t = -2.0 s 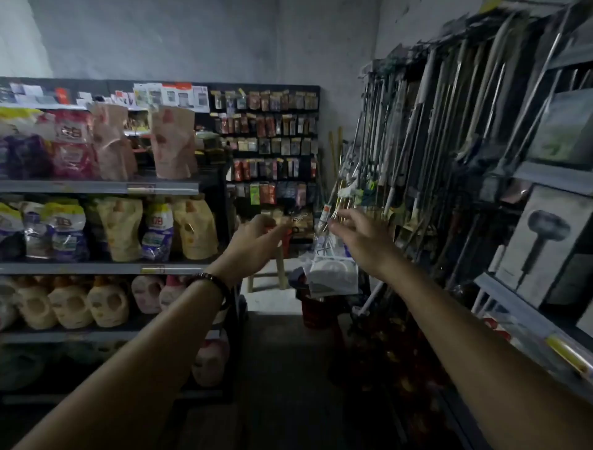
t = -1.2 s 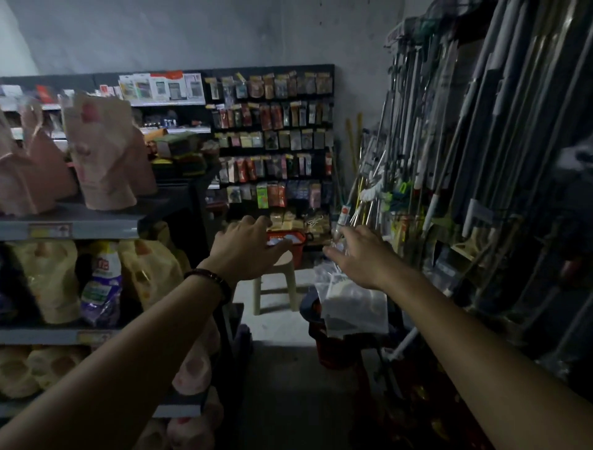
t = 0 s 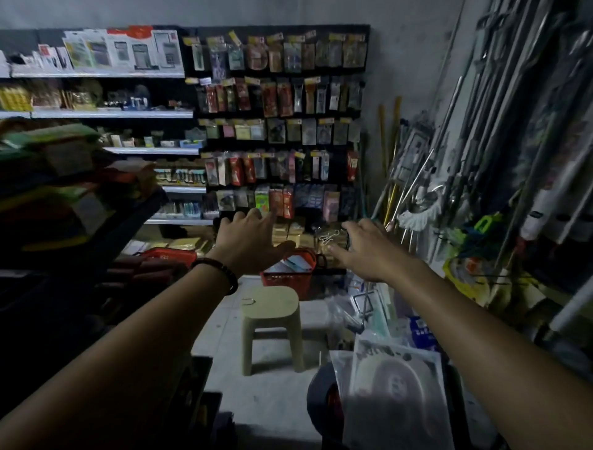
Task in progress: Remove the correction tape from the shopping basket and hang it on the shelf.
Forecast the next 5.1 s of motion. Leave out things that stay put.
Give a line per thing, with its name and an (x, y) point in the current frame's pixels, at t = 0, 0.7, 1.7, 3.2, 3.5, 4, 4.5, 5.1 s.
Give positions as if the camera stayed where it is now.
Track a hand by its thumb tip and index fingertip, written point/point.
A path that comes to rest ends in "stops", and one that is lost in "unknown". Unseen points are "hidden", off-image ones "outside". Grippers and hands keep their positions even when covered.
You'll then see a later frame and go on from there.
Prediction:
left hand: (297, 246)/(275, 216) (292, 195)/(277, 184) (269, 168)/(259, 166) (228, 178)/(229, 176) (239, 181)/(240, 179) (255, 187)/(257, 186) (261, 189)/(263, 188) (273, 194)/(272, 192)
right hand: (327, 245)/(346, 222) (304, 192)/(315, 182) (274, 171)/(280, 167) (241, 182)/(249, 179) (250, 184)/(257, 183) (263, 191)/(271, 191) (266, 193)/(274, 191) (278, 197)/(284, 196)

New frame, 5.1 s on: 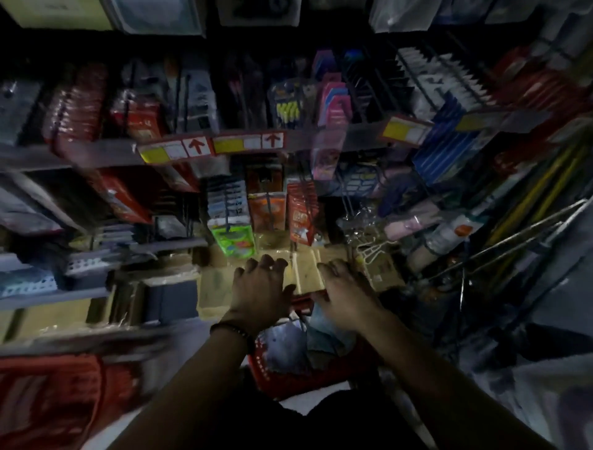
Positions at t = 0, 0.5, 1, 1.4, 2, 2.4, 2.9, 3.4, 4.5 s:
blue correction tape pack: hidden hidden hidden hidden (291, 336) (288, 331) (309, 327) (296, 328) (299, 314)
left hand: (294, 287)/(282, 262) (308, 302)/(296, 282) (324, 367)/(313, 350) (333, 391)/(325, 368) (313, 348)/(311, 337) (314, 341)/(313, 333) (316, 338)/(313, 324) (308, 332)/(288, 320) (298, 327)/(294, 325)
right hand: (312, 294)/(321, 268) (328, 298)/(332, 276) (348, 345)/(354, 321) (358, 377)/(364, 349) (334, 339)/(338, 317) (331, 340)/(339, 316) (311, 344)/(308, 333) (325, 341)/(330, 312) (338, 326)/(340, 310)

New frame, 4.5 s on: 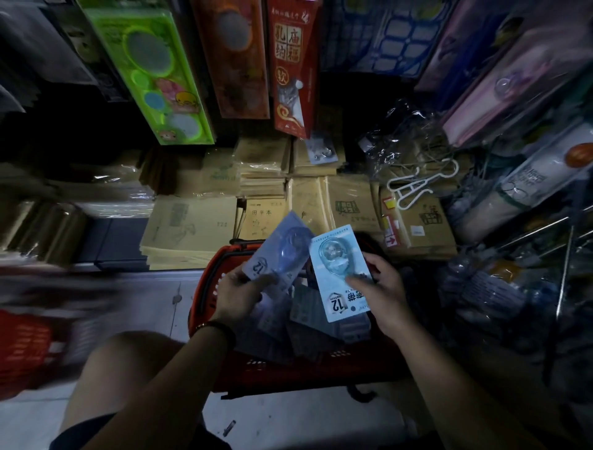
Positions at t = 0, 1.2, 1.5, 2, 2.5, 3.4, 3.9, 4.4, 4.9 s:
teal correction tape pack: (340, 272) (355, 246) (468, 109) hidden hidden hidden hidden hidden hidden
blue correction tape pack: (279, 255) (259, 192) (292, 121) outside hidden hidden hidden hidden hidden
left hand: (275, 277)/(270, 273) (291, 203)/(308, 207) (365, 173)/(357, 149) unknown
right hand: (345, 280)/(353, 257) (340, 269)/(368, 199) (362, 204)/(397, 175) unknown

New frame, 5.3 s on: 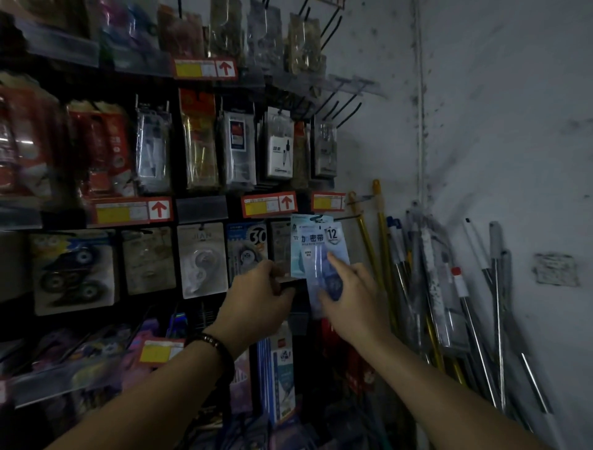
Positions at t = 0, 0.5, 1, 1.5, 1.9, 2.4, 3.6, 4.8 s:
blue correction tape pack: (324, 266) (327, 250) (323, 251) (306, 254) stops
left hand: (292, 285)/(285, 274) (276, 310)/(274, 296) (278, 314)/(276, 305) (259, 343)/(261, 322) outside outside outside outside
right hand: (319, 287)/(334, 249) (321, 266)/(334, 233) (319, 265)/(330, 236) (305, 291)/(312, 272) outside outside outside outside

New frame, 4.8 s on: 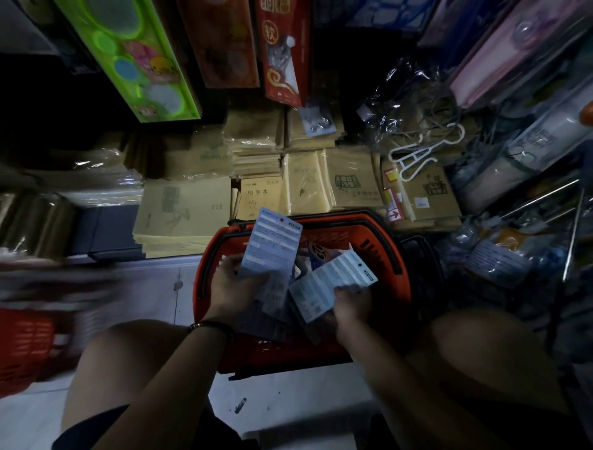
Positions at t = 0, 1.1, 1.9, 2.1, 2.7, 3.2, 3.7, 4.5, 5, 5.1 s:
teal correction tape pack: (332, 283) (326, 269) hidden hidden hidden hidden hidden hidden hidden hidden
blue correction tape pack: (270, 255) (289, 268) hidden hidden hidden hidden hidden hidden hidden hidden
left hand: (270, 272)/(254, 259) (286, 265)/(309, 253) unknown
right hand: (336, 288)/(347, 283) (320, 281)/(326, 230) unknown

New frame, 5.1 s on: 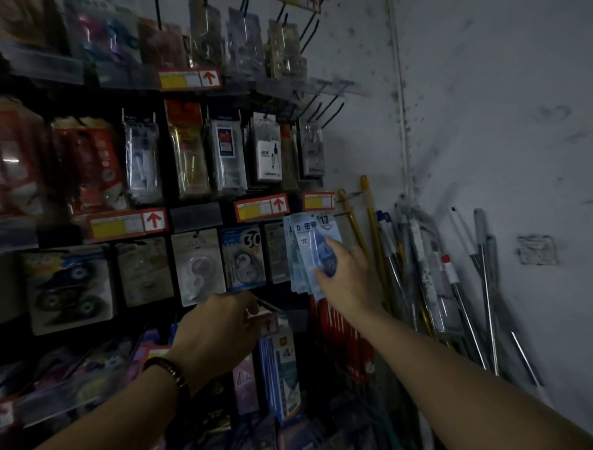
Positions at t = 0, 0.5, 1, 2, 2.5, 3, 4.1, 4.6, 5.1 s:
left hand: (262, 313)/(257, 306) (261, 318)/(258, 314) (265, 318)/(260, 313) outside outside outside outside outside outside
right hand: (317, 266)/(330, 235) (320, 258)/(333, 229) (317, 263)/(325, 235) outside outside outside outside outside outside

